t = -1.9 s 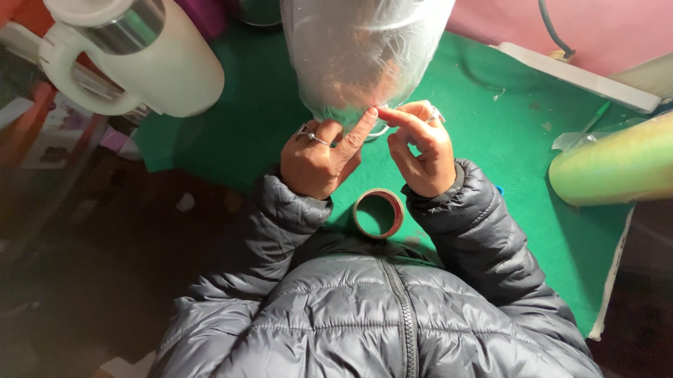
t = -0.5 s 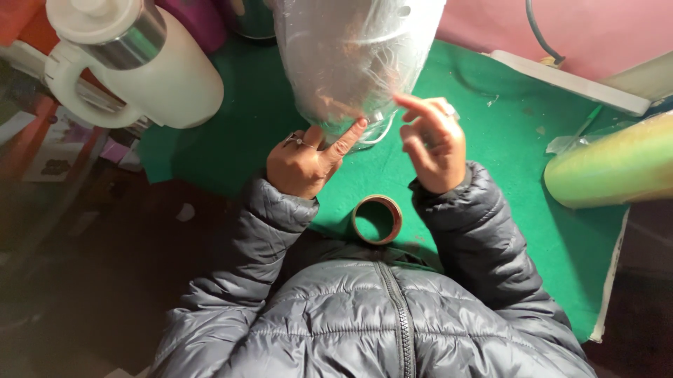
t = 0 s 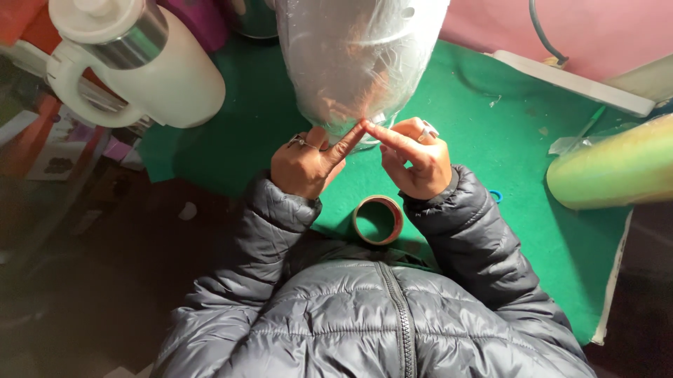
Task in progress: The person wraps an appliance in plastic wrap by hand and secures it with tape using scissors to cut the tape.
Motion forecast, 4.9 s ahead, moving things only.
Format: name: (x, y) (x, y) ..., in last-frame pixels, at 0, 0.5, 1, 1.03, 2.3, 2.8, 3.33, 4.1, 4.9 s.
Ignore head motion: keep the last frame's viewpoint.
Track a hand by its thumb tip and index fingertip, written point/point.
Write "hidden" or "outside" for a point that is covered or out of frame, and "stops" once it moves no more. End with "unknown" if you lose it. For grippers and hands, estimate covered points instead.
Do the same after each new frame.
roll of tan packing tape: (377, 219) (377, 219) (377, 219) (377, 219) (377, 219) (377, 219) (379, 217) (364, 190) (368, 188)
left hand: (338, 157)/(364, 124) (335, 152)/(363, 123) (342, 153)/(366, 128) (342, 152)/(366, 125) (370, 351)/(394, 352) outside/(404, 368) (367, 270)/(366, 257) (370, 224)/(349, 160) (364, 214)/(350, 178)
right hand: (390, 148)/(369, 124) (396, 138)/(376, 114) (390, 141)/(374, 119) (389, 141)/(373, 118) (395, 180)/(388, 172) (396, 179)/(389, 172) (395, 239)/(381, 210) (394, 201)/(383, 200) (400, 185)/(392, 169)

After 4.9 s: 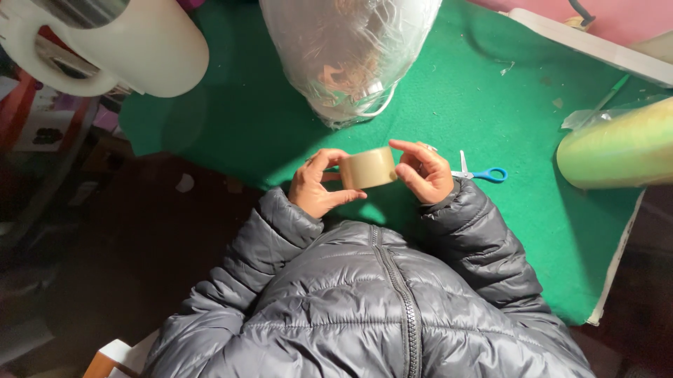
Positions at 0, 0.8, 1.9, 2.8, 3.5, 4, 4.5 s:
left hand: (363, 196)/(348, 158) (365, 190)/(356, 181) (368, 181)/(361, 172) (355, 179)/(350, 176) (353, 182)/(351, 177) (357, 185)/(350, 179) (357, 190)/(351, 181)
right hand: (402, 165)/(394, 148) (378, 198)/(385, 145) (376, 200)/(390, 141) (373, 201)/(387, 142) stops

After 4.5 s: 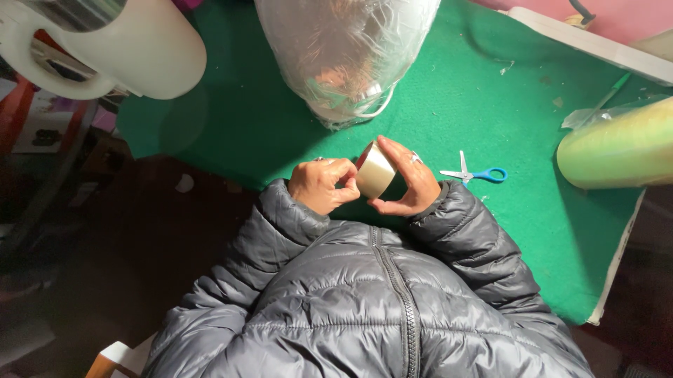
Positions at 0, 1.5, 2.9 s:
roll of tan packing tape: (374, 170) (371, 173) (361, 170)
left hand: (356, 187)/(350, 179) (360, 201)/(364, 154) (367, 197)/(358, 143)
right hand: (373, 204)/(384, 140) (379, 195)/(389, 143) (383, 179)/(385, 172)

